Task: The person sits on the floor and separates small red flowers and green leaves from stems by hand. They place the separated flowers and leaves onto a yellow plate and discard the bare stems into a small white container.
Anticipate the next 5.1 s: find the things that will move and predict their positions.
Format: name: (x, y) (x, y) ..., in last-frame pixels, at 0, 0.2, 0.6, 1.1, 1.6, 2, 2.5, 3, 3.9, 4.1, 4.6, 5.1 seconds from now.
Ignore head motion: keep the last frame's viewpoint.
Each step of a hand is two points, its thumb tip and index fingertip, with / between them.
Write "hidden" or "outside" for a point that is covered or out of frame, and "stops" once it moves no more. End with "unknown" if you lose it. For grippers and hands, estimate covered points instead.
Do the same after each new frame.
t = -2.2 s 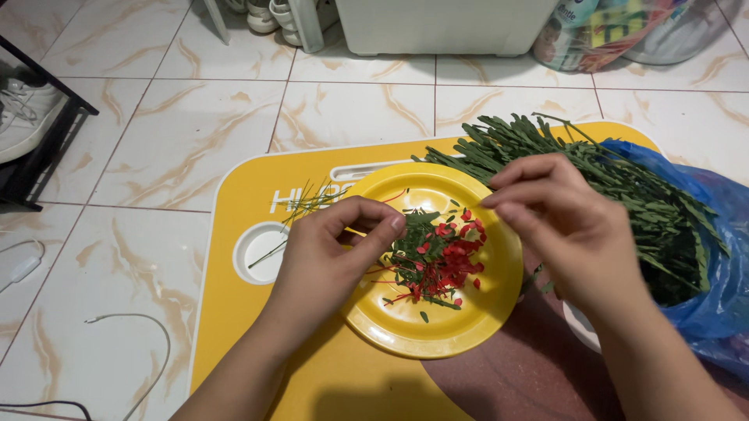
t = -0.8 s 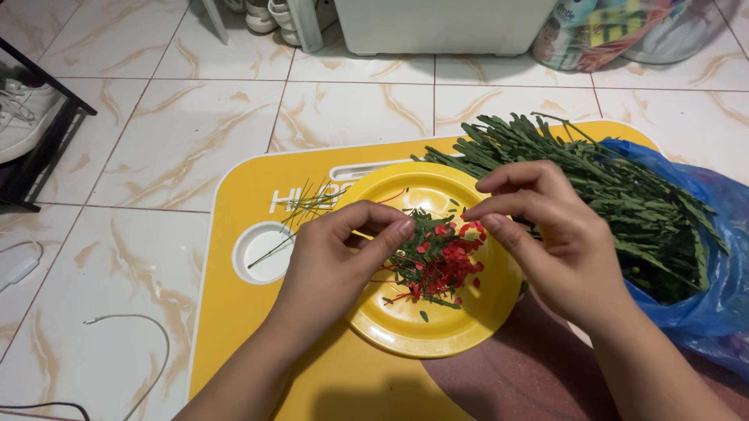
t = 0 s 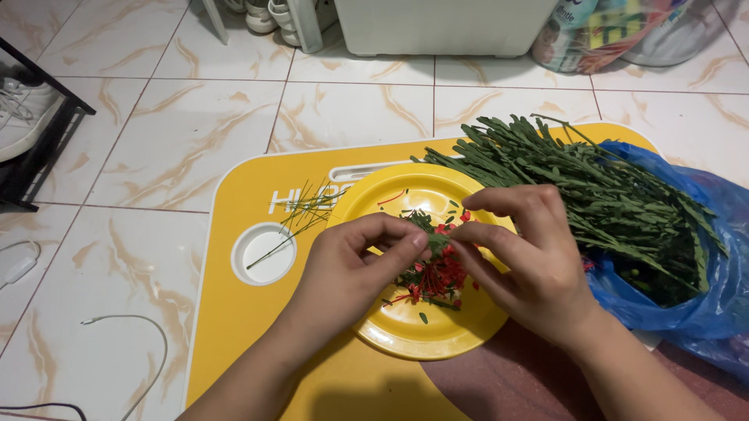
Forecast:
right hand: (456, 245)/(461, 228) (454, 252)/(458, 229) (458, 253)/(457, 232) (479, 231)/(470, 223) (460, 250)/(460, 225) (465, 247)/(464, 230) (486, 233)/(482, 225) (455, 255)/(455, 231) (482, 229)/(478, 224) (476, 240)/(473, 219) (471, 244)/(470, 229) (467, 247)/(467, 231)

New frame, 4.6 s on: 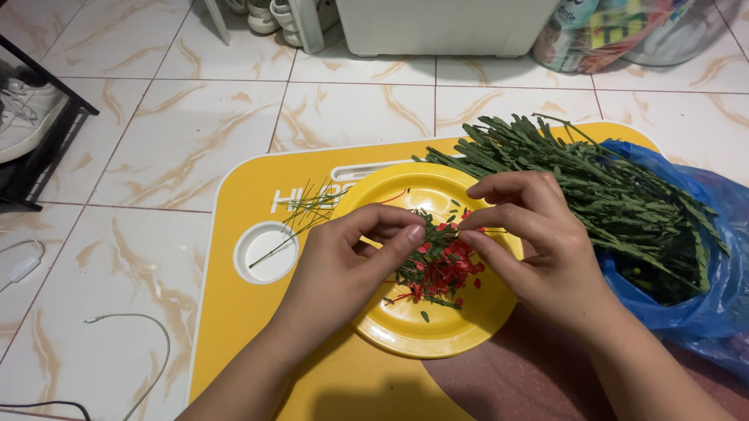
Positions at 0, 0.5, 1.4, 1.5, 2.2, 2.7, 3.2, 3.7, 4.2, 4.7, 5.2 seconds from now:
left hand: (415, 237)/(419, 227) (421, 244)/(425, 239) (422, 247)/(424, 241) (420, 249)/(422, 243) (426, 254)/(427, 249) stops
right hand: (470, 241)/(469, 225) (466, 243)/(466, 228) (475, 239)/(470, 233) (476, 236)/(472, 226) (459, 252)/(450, 233) (460, 256)/(454, 237) (464, 247)/(463, 231) (448, 256)/(446, 233) (460, 249)/(455, 239) (456, 255)/(450, 224) (457, 251)/(454, 237)

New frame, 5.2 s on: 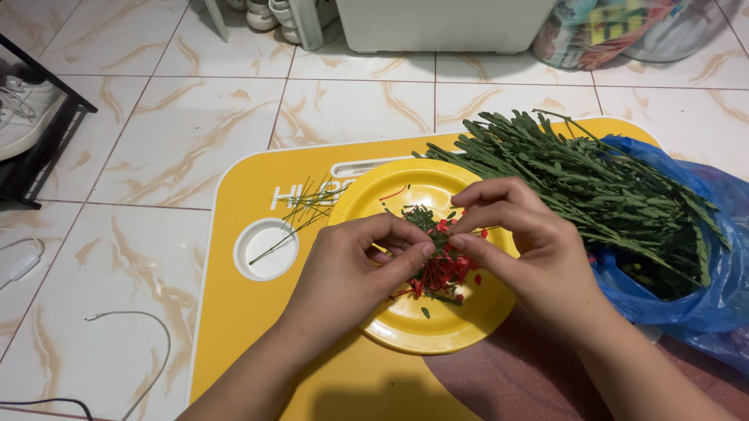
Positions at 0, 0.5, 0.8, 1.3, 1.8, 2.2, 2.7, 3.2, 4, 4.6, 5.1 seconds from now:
small green leafy sprig: (440, 240) (442, 234) (440, 230) (448, 213) (443, 226) (444, 217) (447, 228) (446, 222) (445, 233) hidden hidden
left hand: (425, 252)/(424, 246) (423, 245)/(420, 241) (419, 240)/(419, 237) (408, 234)/(407, 230) (422, 244)/(424, 230) (412, 240)/(411, 235) (426, 248)/(430, 237) (418, 245)/(419, 240) (423, 244)/(426, 235) (424, 248)/(407, 214) (317, 180)/(340, 151)
right hand: (458, 248)/(455, 234) (471, 237)/(466, 223) (477, 230)/(470, 217) (512, 202)/(506, 196) (493, 217)/(486, 209) (497, 215)/(490, 209) (488, 222)/(482, 215) (497, 213)/(490, 208) (474, 233)/(469, 224) (526, 184)/(512, 179) (587, 155)/(556, 151)

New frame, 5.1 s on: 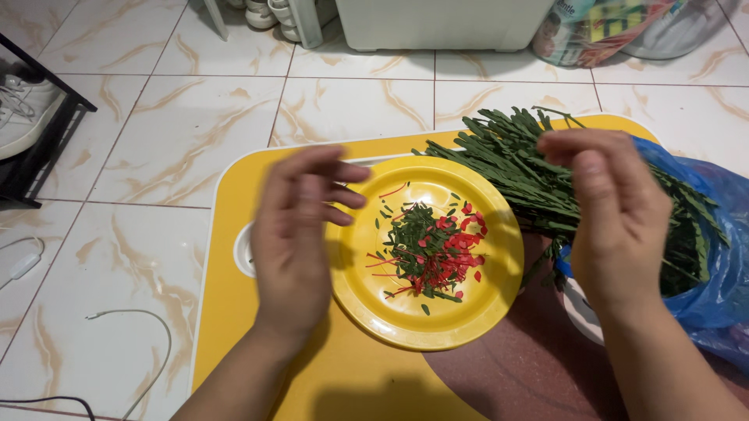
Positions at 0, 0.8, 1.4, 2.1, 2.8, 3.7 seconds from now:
left hand: (312, 181)/(335, 152) (33, 174)/(73, 169) (262, 264)/(272, 266) (586, 227)/(584, 205) (665, 209)/(652, 202) (677, 230)/(676, 222)
right hand: (583, 153)/(552, 149) (634, 140)/(592, 131) (652, 161)/(635, 151) (664, 251)/(672, 239) (695, 240)/(703, 222) (691, 234)/(704, 224)

